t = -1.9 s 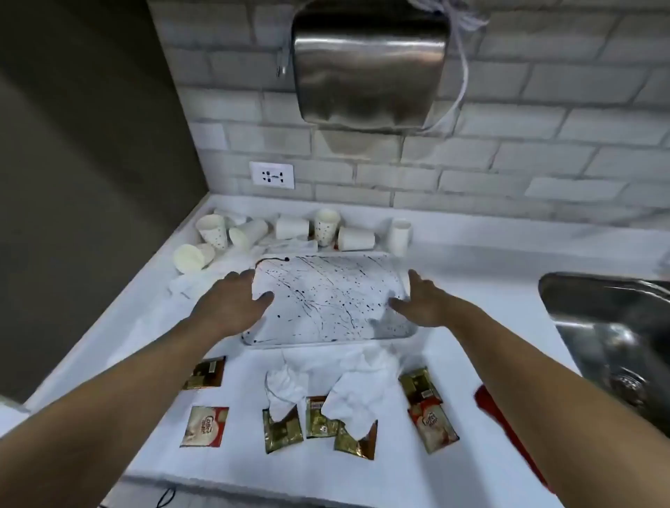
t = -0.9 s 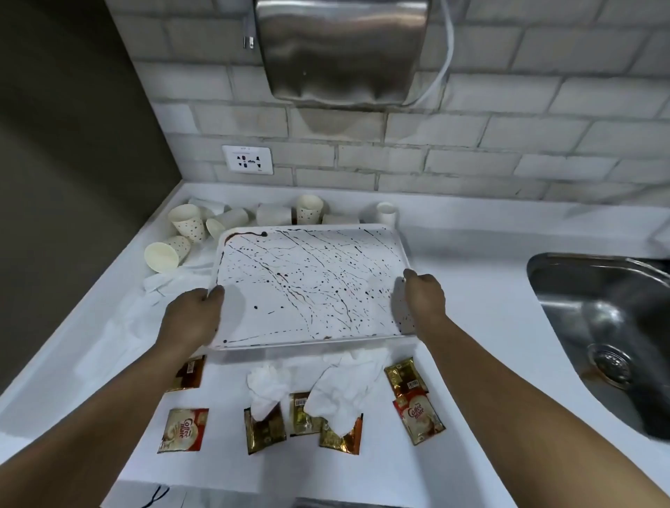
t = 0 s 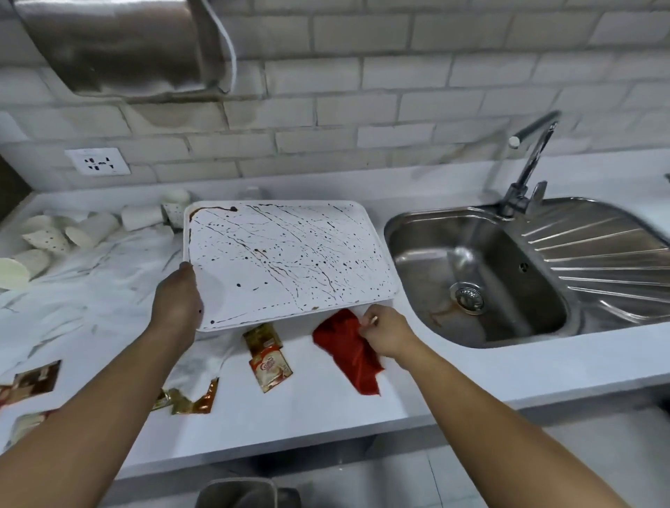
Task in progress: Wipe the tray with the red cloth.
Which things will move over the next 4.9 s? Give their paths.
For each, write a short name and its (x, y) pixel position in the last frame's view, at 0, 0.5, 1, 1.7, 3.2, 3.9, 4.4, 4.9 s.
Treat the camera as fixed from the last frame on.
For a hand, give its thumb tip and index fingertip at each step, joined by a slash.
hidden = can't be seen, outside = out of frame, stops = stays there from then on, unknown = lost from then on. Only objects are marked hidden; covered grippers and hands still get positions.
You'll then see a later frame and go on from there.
white rectangular tray: (285, 261) (318, 265) (345, 272) (361, 255) (361, 255) (354, 271) (363, 270) (363, 270)
red cloth: (350, 349) (403, 345) (422, 255) (364, 230) (346, 212) (367, 221) (325, 242) (300, 242)
left hand: (182, 265)/(202, 282) (243, 304)/(233, 297) (270, 279)/(274, 290) (333, 188)/(343, 186) (350, 180)/(351, 171) (284, 268)/(278, 266) (273, 273)/(279, 270) (275, 280)/(276, 279)
right hand: (363, 330)/(363, 330) (430, 281)/(430, 284) (425, 222)/(417, 197) (367, 185)/(364, 181) (362, 214)/(372, 178) (372, 207)/(371, 199) (310, 252)/(320, 231) (280, 246)/(287, 233)

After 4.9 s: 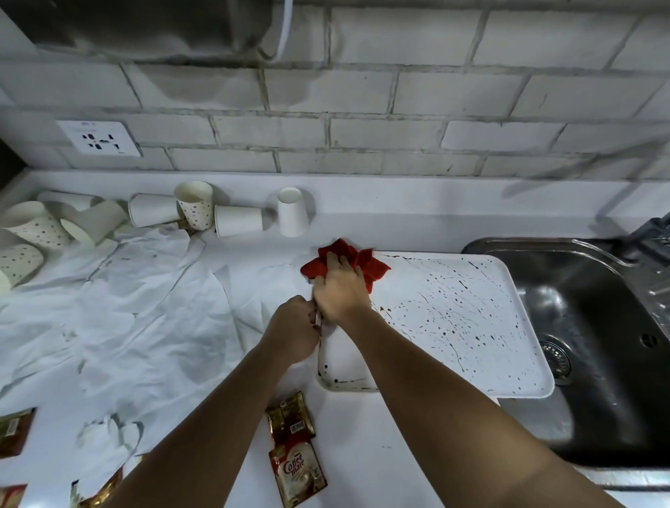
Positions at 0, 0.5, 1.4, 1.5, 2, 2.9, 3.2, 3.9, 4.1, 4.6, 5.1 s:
white rectangular tray: (427, 320) (427, 314) (425, 314) (424, 313) (421, 310) (417, 309) (413, 308) (413, 312) stops
red cloth: (345, 264) (335, 298) (340, 297) (342, 307) (347, 333) (418, 366) (406, 358) (374, 303) (400, 303) (403, 293) (331, 292)
left hand: (313, 326)/(313, 325) (310, 328)/(310, 334) (319, 265)/(309, 272) (319, 264)/(308, 269) (321, 291)/(305, 296) (320, 293)/(311, 302) (310, 310)/(308, 314) (310, 303)/(302, 277) (307, 303)/(303, 278) stops
right hand: (322, 277)/(332, 257) (328, 298)/(319, 282) (317, 306)/(320, 279) (323, 318)/(320, 292) (332, 352)/(318, 326) (400, 385)/(400, 376) (419, 352)/(410, 336) (371, 302)/(365, 289) (401, 301)/(401, 294) (402, 292)/(404, 288) (326, 301)/(321, 292)

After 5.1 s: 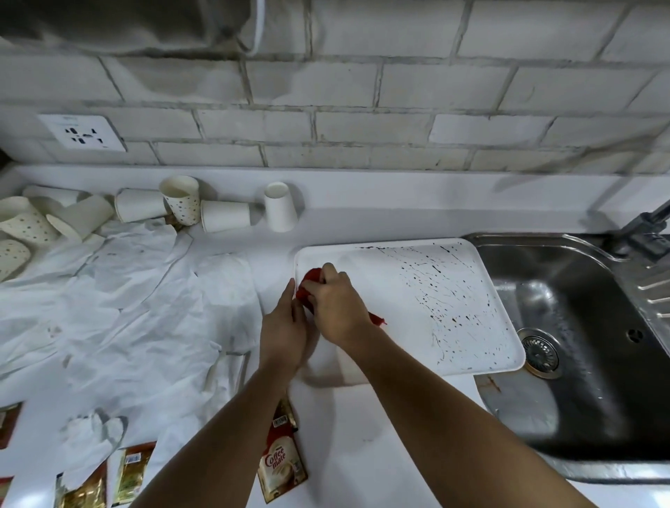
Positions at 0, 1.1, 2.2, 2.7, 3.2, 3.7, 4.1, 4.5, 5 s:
white rectangular tray: (402, 308) (404, 312) (386, 304) (412, 242) (452, 234) (463, 211) (446, 211) (482, 170) (518, 165)
red cloth: (316, 288) (416, 259) (455, 237) (516, 240) (577, 168) (581, 162) (582, 185) (544, 246) (430, 315)
left hand: (291, 300)/(289, 278) (298, 300)/(291, 280) (332, 302)/(304, 316) (359, 245)/(330, 250) (393, 239)/(361, 241) (344, 190)/(358, 217) (327, 188)/(339, 230) (352, 146)/(369, 193) (394, 156)/(403, 198)
right hand: (311, 297)/(307, 287) (423, 257)/(424, 256) (459, 227)/(466, 230) (523, 231)/(519, 239) (597, 158)/(591, 166) (591, 157)/(590, 155) (595, 177)/(589, 174) (556, 244)/(553, 254) (433, 319)/(433, 306)

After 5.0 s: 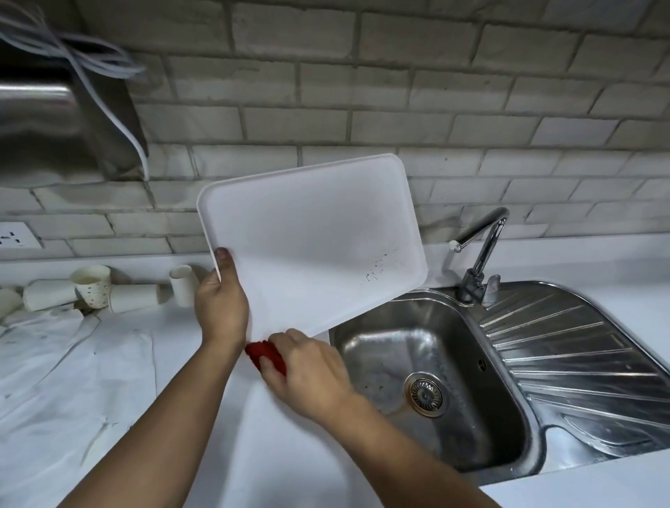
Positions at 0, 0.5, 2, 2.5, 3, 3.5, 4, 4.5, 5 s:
white rectangular tray: (312, 246) (288, 254) (306, 284) (295, 282) (307, 310) (315, 328) (279, 300) (281, 258) (313, 233)
red cloth: (266, 356) (402, 302) (410, 276) (396, 300) (412, 285) (321, 260) (394, 265) (391, 301) (337, 314)
left hand: (217, 247)/(243, 272) (181, 241)/(205, 276) (209, 282)/(232, 305) (201, 277)/(223, 304) (211, 283)/(233, 301) (238, 291)/(236, 329) (170, 274)/(176, 318) (169, 251)/(191, 291) (225, 258)/(252, 264)
right hand: (263, 359)/(272, 350) (396, 308)/(397, 293) (412, 274)/(420, 265) (403, 299)/(411, 298) (417, 274)/(420, 259) (315, 242)/(316, 218) (402, 245)/(406, 249) (403, 287)/(398, 287) (350, 299)/(346, 295)

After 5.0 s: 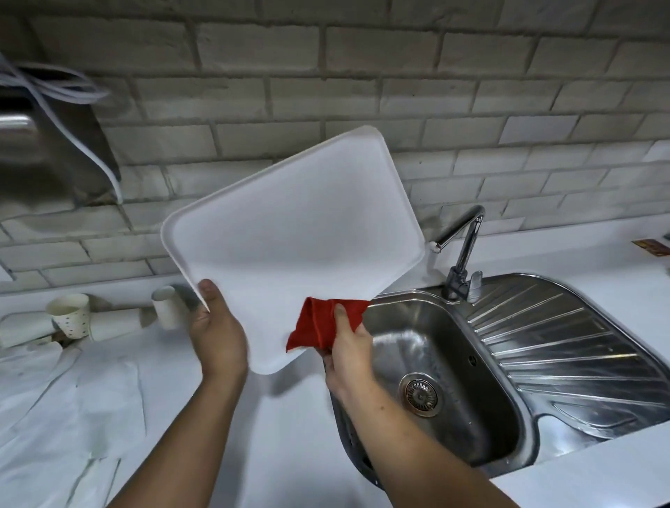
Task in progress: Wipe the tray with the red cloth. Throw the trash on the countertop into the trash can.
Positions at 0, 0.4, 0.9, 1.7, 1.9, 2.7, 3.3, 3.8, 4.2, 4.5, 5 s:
white rectangular tray: (293, 245) (304, 243) (250, 249) (264, 221) (255, 225) (264, 224) (259, 333) (259, 378) (261, 368) stops
red cloth: (325, 324) (369, 294) (351, 333) (332, 341) (363, 321) (270, 415) outside outside stops
left hand: (205, 279)/(233, 281) (222, 273)/(222, 271) (179, 265)/(202, 288) (200, 256)/(220, 296) (186, 259)/(208, 299) (181, 255)/(192, 304) (176, 329)/(188, 365) (179, 360)/(196, 382) (190, 408)/(182, 408) (197, 404)/(180, 400) (202, 398)/(177, 379)
right hand: (336, 308)/(332, 304) (371, 277)/(369, 273) (354, 313)/(352, 316) (343, 321)/(334, 327) (373, 305)/(363, 308) (271, 398)/(265, 399) outside/(241, 495) (342, 399)/(329, 412) (335, 390)/(324, 398) (324, 387)/(329, 380) (312, 391)/(324, 374)

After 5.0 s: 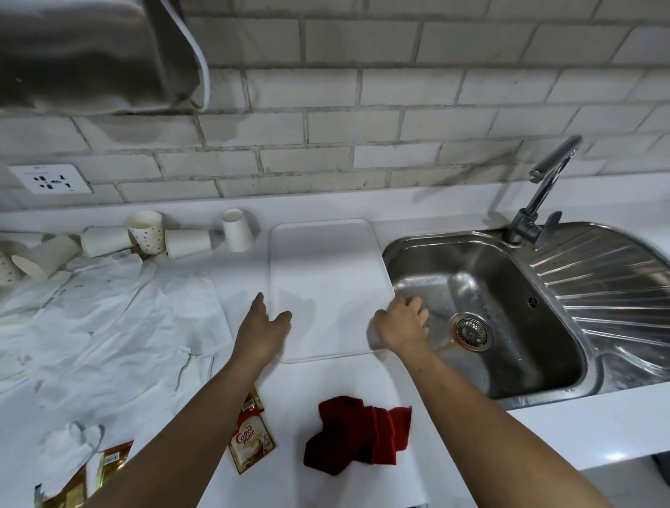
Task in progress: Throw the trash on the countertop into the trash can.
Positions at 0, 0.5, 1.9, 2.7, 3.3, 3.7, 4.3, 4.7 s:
red and gold creamer sachet: (250, 442) (250, 442) (242, 438) (224, 451) (194, 473) (155, 447) (154, 413) (168, 402)
red and gold creamer sachet: hidden hidden (163, 486) (133, 493) (106, 499) outside outside outside
left hand: (287, 311)/(258, 294) (248, 347)/(218, 319) outside/(161, 438) (147, 481)/(173, 455) (94, 467)/(104, 490) (4, 457)/outside outside outside
right hand: (387, 314)/(396, 300) (374, 338)/(383, 305) (228, 454)/(264, 411) (227, 459)/(251, 419) (198, 468)/(209, 450) (161, 439)/(170, 422) (157, 421)/(171, 407) (175, 405)/(183, 379)

